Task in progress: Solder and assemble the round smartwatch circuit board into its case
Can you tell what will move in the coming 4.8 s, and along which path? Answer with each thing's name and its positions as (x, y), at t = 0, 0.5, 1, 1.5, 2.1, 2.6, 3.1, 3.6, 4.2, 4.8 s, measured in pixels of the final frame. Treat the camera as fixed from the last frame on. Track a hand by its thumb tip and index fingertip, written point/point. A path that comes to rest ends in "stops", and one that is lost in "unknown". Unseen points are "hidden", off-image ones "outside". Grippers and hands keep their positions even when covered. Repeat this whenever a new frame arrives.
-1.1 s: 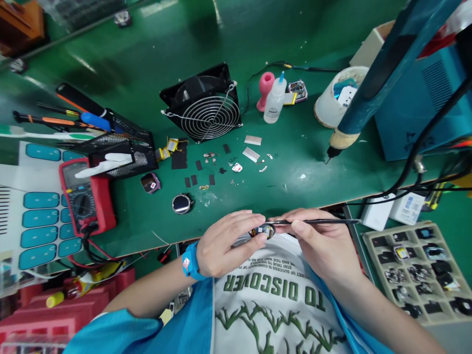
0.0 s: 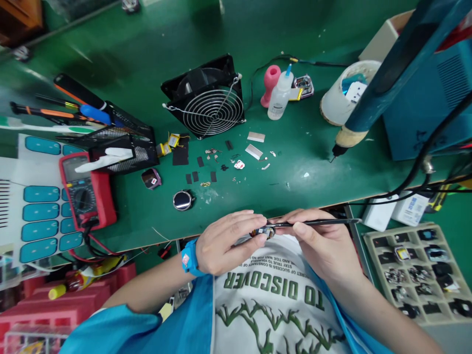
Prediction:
round smartwatch case with circuit board: (265, 231) (266, 232) (265, 229) (266, 230) (265, 230) (265, 231) (264, 231) (264, 230) (252, 216) (247, 216)
black tweezers: (316, 222) (315, 222) (317, 225) (316, 224) (316, 233) (315, 245) (316, 228) (317, 227) (322, 201) (297, 184)
left hand: (261, 241)/(273, 221) (261, 242)/(274, 220) (263, 243)/(273, 219) (263, 241)/(267, 222) (263, 244)/(265, 235) (263, 245)/(265, 236) (263, 242)/(269, 229) (262, 241)/(267, 224) (255, 229)/(258, 221) (251, 222)/(250, 217)
right hand: (294, 225)/(295, 222) (294, 222)/(294, 222) (293, 224)/(292, 222) (295, 225)/(295, 223) (291, 232)/(291, 230) (290, 238)/(286, 238) (293, 229)/(293, 224) (292, 227)/(292, 225) (294, 202)/(288, 211) (259, 211)/(250, 213)

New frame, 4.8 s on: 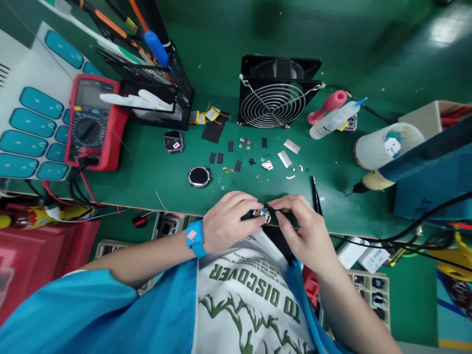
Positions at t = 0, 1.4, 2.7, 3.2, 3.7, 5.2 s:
right hand: (280, 213)/(271, 212) (282, 216)/(279, 214) (282, 219)/(277, 214) (282, 218)/(278, 213) (284, 218)/(280, 215) (282, 220)/(279, 221)

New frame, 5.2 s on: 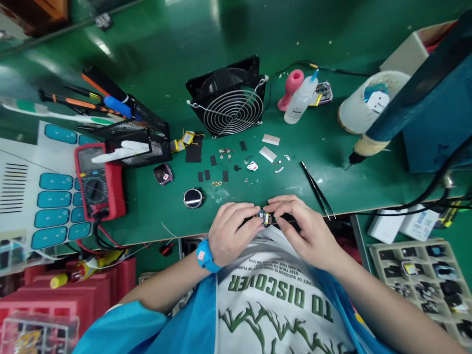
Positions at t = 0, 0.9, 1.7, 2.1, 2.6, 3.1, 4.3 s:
round smartwatch case with circuit board: (264, 217) (265, 217) (281, 237) (277, 243) (277, 243) (278, 244) (260, 212)
left hand: (263, 225)/(263, 221) (264, 229)/(262, 223) (277, 249)/(279, 224) (280, 254)/(268, 269) (276, 257)/(270, 266) (271, 256)/(269, 270) (261, 221)/(263, 220)
right hand: (278, 218)/(275, 221) (285, 220)/(281, 221) (276, 240)/(278, 231) (279, 254)/(278, 235) (277, 251)/(274, 234) (278, 249)/(276, 233) (313, 189)/(323, 199)

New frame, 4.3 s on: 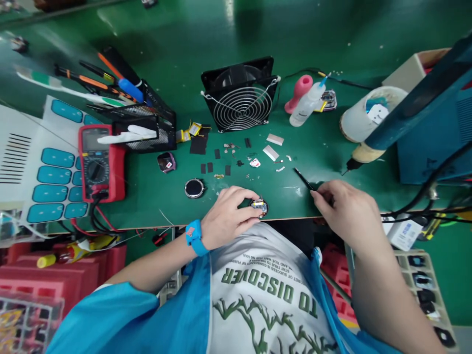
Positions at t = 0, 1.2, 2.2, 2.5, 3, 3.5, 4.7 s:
black tweezers: (310, 189) (308, 233) (308, 235) (307, 235) (307, 236) (308, 228) (307, 230)
right hand: (311, 189)/(319, 199) (282, 229)/(271, 231) (282, 229)/(270, 231) (282, 231)/(269, 229) (284, 230)/(271, 230) (281, 224)/(273, 225) (280, 224)/(272, 226)

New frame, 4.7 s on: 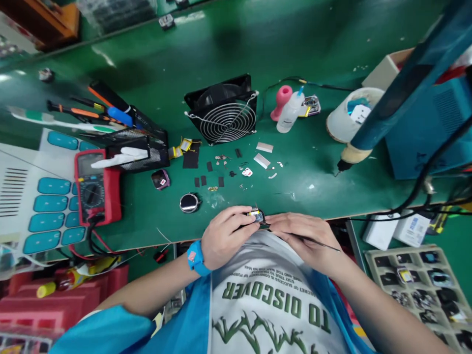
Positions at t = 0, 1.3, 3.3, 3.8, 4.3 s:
black tweezers: (304, 238) (302, 225) (321, 185) stops
soldering iron with dark blue handle: hidden hidden hidden (415, 163) (312, 255)
thin solder wire: (167, 239) (167, 239) hidden hidden (189, 216)
left hand: (254, 228)/(260, 227) (254, 226)/(261, 222) (167, 247)/(169, 245) unknown
right hand: (276, 234)/(268, 236) (281, 229)/(272, 222) unknown

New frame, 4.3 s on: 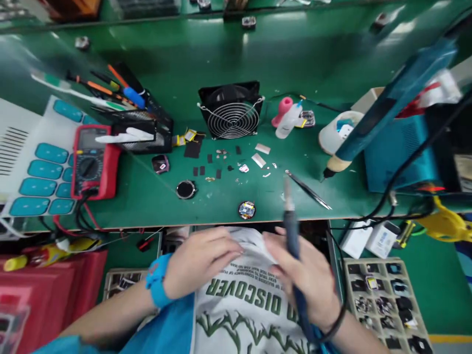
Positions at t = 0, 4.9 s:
soldering iron with dark blue handle: (292, 241) (301, 236)
left hand: (238, 249)/(243, 256) (240, 218)/(244, 222)
right hand: (274, 269)/(262, 249) (293, 236)/(284, 236)

